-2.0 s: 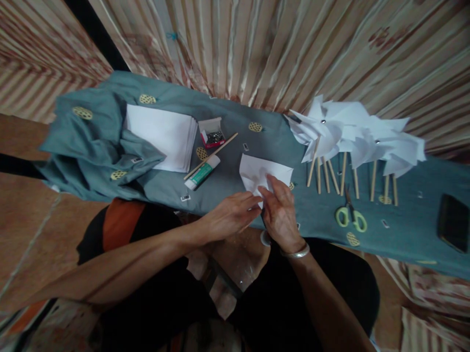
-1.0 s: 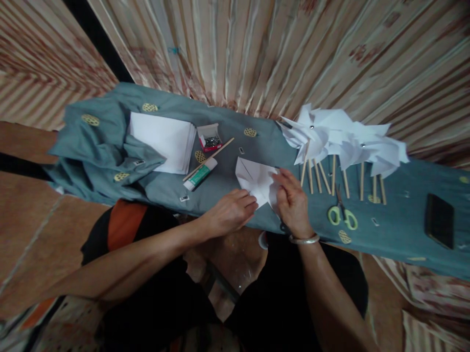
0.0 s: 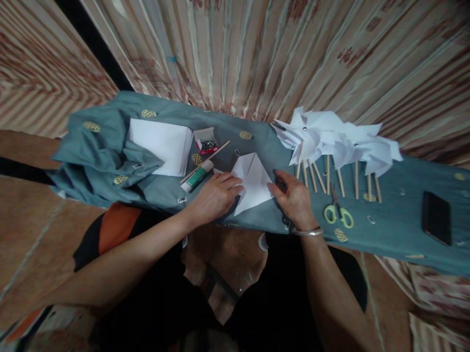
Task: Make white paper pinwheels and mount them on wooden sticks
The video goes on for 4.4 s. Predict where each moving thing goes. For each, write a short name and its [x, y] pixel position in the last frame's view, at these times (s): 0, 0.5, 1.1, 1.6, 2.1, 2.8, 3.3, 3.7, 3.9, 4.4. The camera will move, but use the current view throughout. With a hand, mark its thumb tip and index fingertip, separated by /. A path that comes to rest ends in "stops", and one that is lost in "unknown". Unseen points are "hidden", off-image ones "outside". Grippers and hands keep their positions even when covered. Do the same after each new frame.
left hand: [234, 193]/[242, 192] [248, 210]/[247, 207] [243, 208]/[242, 208] [246, 214]/[245, 215] [250, 221]/[258, 214] [250, 218]/[252, 216] stops
right hand: [270, 183]/[273, 172] [267, 189]/[267, 178] [277, 193]/[269, 179] [268, 209]/[265, 206] [259, 198]/[259, 199] [257, 196]/[257, 198] [256, 195]/[257, 198] [255, 196]/[252, 193] [256, 196]/[250, 191] [257, 206]/[247, 190]

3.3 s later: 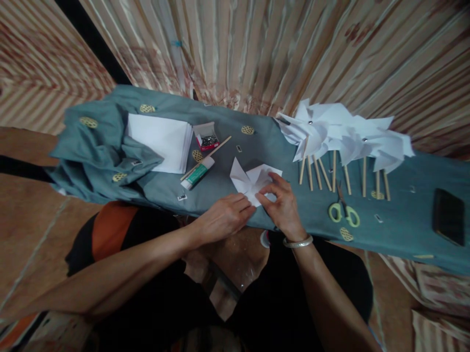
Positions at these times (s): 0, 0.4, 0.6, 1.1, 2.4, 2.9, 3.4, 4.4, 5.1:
white paper pinwheel: [253, 183] [252, 182] [252, 181] [254, 181] [246, 184] [252, 183] [255, 175] [264, 183] [263, 182]
left hand: [251, 217]/[253, 214] [251, 217]/[253, 214] [251, 217]/[253, 215] [250, 217]/[251, 215] [238, 171]/[245, 168] [238, 168]/[244, 166] [237, 165]/[243, 163] [255, 213]/[257, 206] [257, 204]/[251, 207]
right hand: [258, 193]/[259, 195] [257, 193]/[254, 190] [258, 193]/[252, 188] [259, 203]/[248, 187] [256, 204]/[245, 186] [272, 203]/[256, 185] [283, 175]/[277, 159] [283, 198]/[283, 196] [293, 200]/[280, 194]

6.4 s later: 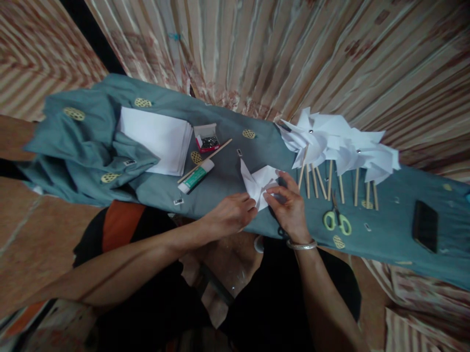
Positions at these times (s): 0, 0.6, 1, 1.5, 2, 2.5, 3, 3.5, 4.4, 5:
left hand: [253, 213]/[249, 216] [253, 213]/[249, 216] [253, 213]/[249, 216] [251, 213]/[249, 216] [253, 214]/[248, 217] [247, 189]/[249, 189] [247, 186]/[250, 186] [242, 177]/[247, 176] [244, 180]/[238, 157] [242, 180]/[233, 155]
right hand: [265, 193]/[265, 193] [264, 193]/[263, 193] [263, 193]/[264, 191] [264, 193]/[261, 191] [268, 202]/[256, 191] [268, 205]/[255, 190] [264, 208]/[254, 190] [266, 208]/[256, 190] [270, 202]/[263, 186] [275, 185]/[278, 176]

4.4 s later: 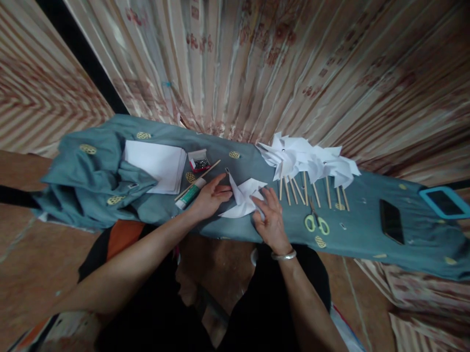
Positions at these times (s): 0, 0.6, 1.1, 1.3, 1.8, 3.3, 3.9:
white paper pinwheel: [243, 198] [245, 199] [245, 195] [243, 193] [243, 195] [173, 121] [171, 132]
left hand: [233, 194]/[227, 175] [232, 194]/[223, 174] [235, 194]/[228, 175] [238, 197]/[238, 186] [241, 204]/[240, 195] [176, 123]/[169, 114] [173, 133]/[171, 131]
right hand: [257, 212]/[250, 198] [260, 196]/[263, 188] [259, 195]/[268, 181] [258, 195]/[266, 183] [252, 197]/[258, 185] [234, 199]/[231, 199] [204, 164]/[203, 167]

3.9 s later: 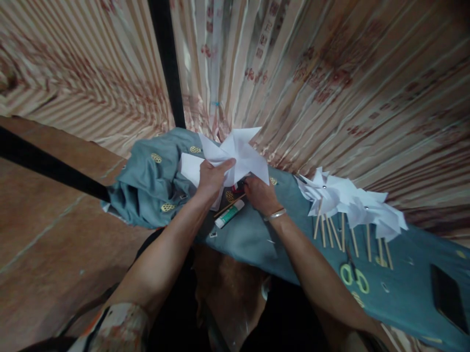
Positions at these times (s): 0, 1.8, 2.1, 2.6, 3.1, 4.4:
white paper pinwheel: [235, 157] [276, 193] [280, 197] [282, 201] [281, 202] [285, 205]
left hand: [239, 159]/[234, 155] [278, 197]/[271, 192] [282, 201]/[276, 195] [282, 204]/[278, 199] [282, 204]/[276, 199] [284, 209]/[280, 205]
right hand: [247, 184]/[243, 187] [286, 233]/[283, 233] [288, 234]/[286, 231] [289, 235]/[287, 230] [293, 235]/[290, 234] [298, 241]/[291, 237]

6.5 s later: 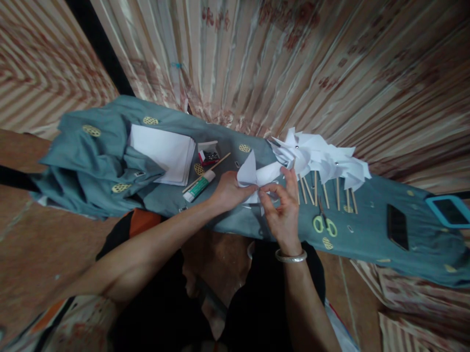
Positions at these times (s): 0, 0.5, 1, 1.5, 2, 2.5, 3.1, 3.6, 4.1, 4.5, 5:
right hand: [264, 192]/[261, 194] [263, 192]/[260, 195] [264, 190]/[266, 187] [260, 193]/[290, 170] [262, 192]/[283, 173] [262, 190]/[280, 173] [262, 190]/[280, 172] [261, 190]/[277, 174] [261, 190]/[274, 176] [260, 190]/[272, 177] [258, 191]/[269, 181]

